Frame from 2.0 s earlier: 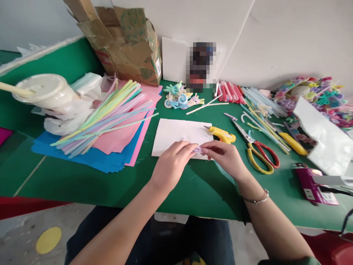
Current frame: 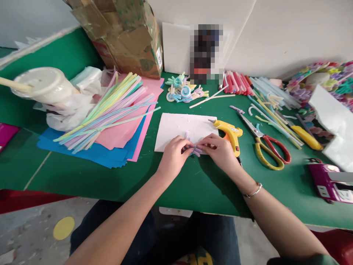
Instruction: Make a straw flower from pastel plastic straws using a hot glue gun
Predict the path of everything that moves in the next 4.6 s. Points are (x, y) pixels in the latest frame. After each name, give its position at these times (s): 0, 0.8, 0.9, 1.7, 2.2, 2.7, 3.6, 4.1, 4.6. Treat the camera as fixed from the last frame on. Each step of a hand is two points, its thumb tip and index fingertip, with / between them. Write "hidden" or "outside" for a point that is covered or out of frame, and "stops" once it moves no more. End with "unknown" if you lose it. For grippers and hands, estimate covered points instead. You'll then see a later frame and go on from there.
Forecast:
left hand: (192, 148)/(194, 149) (192, 148)/(194, 148) (191, 148)/(194, 148) (187, 150)/(190, 149) (191, 155)/(192, 153) (200, 171)/(196, 154) stops

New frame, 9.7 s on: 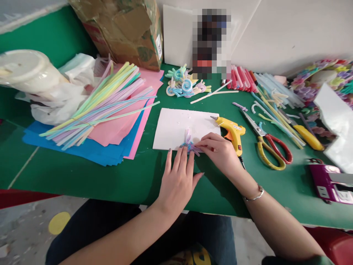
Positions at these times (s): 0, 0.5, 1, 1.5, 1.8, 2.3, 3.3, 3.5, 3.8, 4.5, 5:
white rectangular board: (185, 127) (185, 127) (185, 127) (185, 127) (185, 127) (185, 127) (185, 127) (193, 130) (192, 134) (201, 148) (195, 152)
yellow hot glue gun: (232, 130) (232, 130) (232, 130) (232, 130) (232, 130) (232, 130) (237, 125) (242, 117) (254, 125) (277, 178) (258, 162)
left hand: (201, 171)/(193, 152) (200, 170)/(193, 152) (203, 173)/(194, 153) (204, 172)/(193, 153) (203, 167)/(193, 149) (191, 156)/(191, 142) (184, 152)/(192, 139) (181, 142)/(189, 126) (176, 142)/(178, 129) (187, 156)/(193, 135) (195, 141)/(202, 132)
right hand: (200, 144)/(195, 148) (200, 144)/(194, 148) (200, 144)/(194, 147) (200, 144)/(194, 148) (200, 144)/(194, 148) (201, 144)/(195, 144) (235, 130)/(238, 136) (238, 125)/(236, 123) (251, 129)/(247, 127) (277, 180)/(258, 180) (261, 161)/(242, 168)

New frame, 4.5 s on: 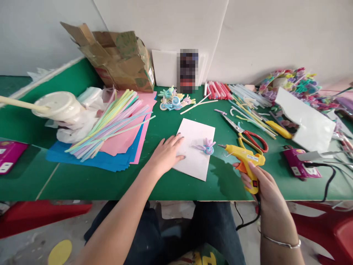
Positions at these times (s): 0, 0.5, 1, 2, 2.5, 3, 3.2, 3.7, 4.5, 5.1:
blue and purple straw flower: (207, 147) (207, 147) (204, 146) (203, 146) (202, 145) (203, 141) (203, 141) (203, 141) (202, 143) (202, 144)
yellow hot glue gun: (246, 160) (231, 150) (227, 152) (226, 151) (228, 151) (234, 159) (234, 160) (235, 163) (242, 157) (232, 155)
left hand: (182, 156)/(185, 139) (186, 143)/(191, 135) (194, 145)/(204, 140) (195, 144)/(205, 140) (197, 141)/(204, 137) (234, 163)/(235, 149) (231, 164)/(236, 151) (232, 169)/(237, 152) (224, 151)/(225, 134) (196, 142)/(202, 140)
right hand: (248, 161)/(238, 165) (234, 149)/(225, 158) (231, 149)/(222, 161) (226, 150)/(227, 161) (232, 150)/(220, 158) (225, 167)/(224, 154) (225, 168)/(228, 151) (228, 170)/(239, 153) (235, 164)/(230, 159) (236, 157)/(226, 163)

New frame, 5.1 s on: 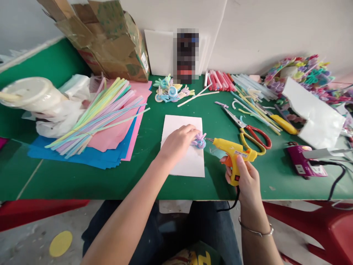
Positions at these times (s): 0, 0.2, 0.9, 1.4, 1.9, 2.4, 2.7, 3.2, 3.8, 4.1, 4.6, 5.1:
yellow hot glue gun: (233, 153) (232, 152) (225, 151) (225, 151) (222, 150) (223, 152) (222, 153) (223, 153) (224, 153) (239, 154) (225, 155) (240, 152)
right hand: (237, 155)/(225, 161) (235, 154)/(224, 160) (228, 151)/(218, 159) (225, 152)/(215, 158) (220, 153)/(214, 158) (220, 157)/(216, 161) (220, 157)/(216, 160) (220, 157)/(217, 159) (220, 158)/(216, 162) (230, 160)/(229, 158) (220, 161)/(218, 160) (235, 157)/(232, 156)

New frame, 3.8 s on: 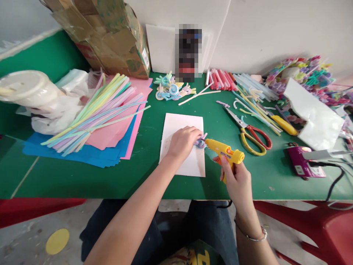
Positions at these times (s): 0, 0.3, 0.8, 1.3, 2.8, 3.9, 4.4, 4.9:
yellow hot glue gun: (225, 153) (241, 154) (226, 155) (242, 152) (266, 133) (259, 134) (254, 135) (254, 135)
right hand: (222, 158)/(217, 161) (232, 160)/(230, 158) (222, 161)/(219, 160) (236, 157)/(234, 156) (266, 141)/(265, 131) (249, 148)/(253, 139) (245, 152)/(249, 141) (246, 152)/(250, 141)

